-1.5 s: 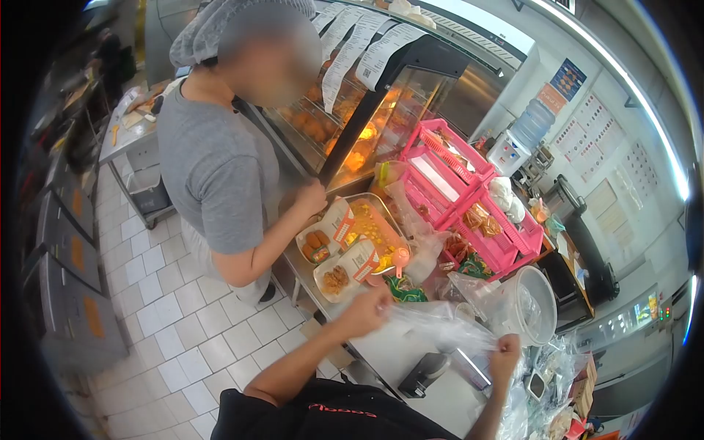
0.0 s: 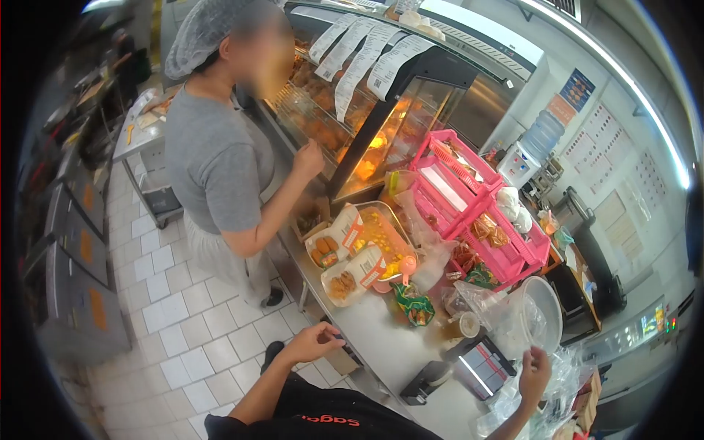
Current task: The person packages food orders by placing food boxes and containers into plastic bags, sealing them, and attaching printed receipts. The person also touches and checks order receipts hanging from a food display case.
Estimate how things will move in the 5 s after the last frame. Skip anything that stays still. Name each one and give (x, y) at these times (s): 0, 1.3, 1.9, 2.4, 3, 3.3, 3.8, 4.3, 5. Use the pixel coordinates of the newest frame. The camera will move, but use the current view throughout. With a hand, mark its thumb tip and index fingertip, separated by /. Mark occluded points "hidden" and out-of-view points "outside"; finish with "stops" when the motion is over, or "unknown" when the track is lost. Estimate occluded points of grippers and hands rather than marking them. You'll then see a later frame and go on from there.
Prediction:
left hand: (341, 344)/(336, 335) (289, 220)/(283, 222) (278, 228)/(282, 236) (186, 249)/(187, 252) (152, 264)/(158, 273) (137, 179)/(139, 186) (167, 186)/(170, 189) (197, 219)/(198, 222) (223, 229)/(227, 234)
right hand: (528, 354)/(531, 349) (340, 289)/(357, 295) (353, 302)/(364, 310) (205, 164)/(209, 167) (142, 164)/(143, 166) (145, 149)/(147, 147) (198, 159)/(206, 158) (344, 85)/(361, 88) (400, 61)/(430, 61)

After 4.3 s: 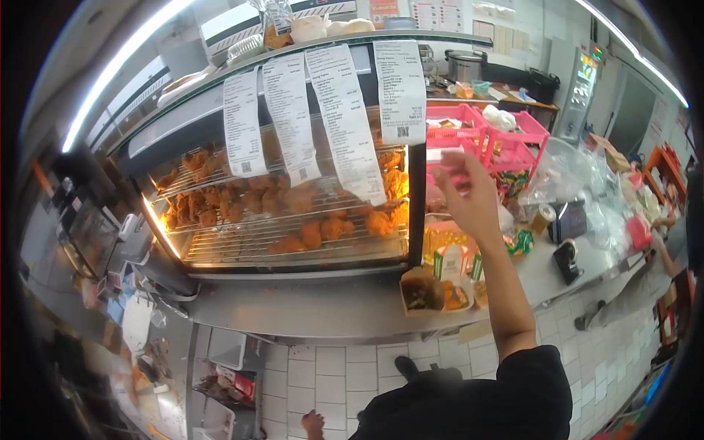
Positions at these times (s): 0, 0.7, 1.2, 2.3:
left hand: (314, 410)/(316, 409) (349, 387)/(350, 384) (364, 385)/(363, 388) unknown
right hand: (436, 173)/(447, 158) (407, 86)/(430, 65) (417, 87)/(428, 72) unknown

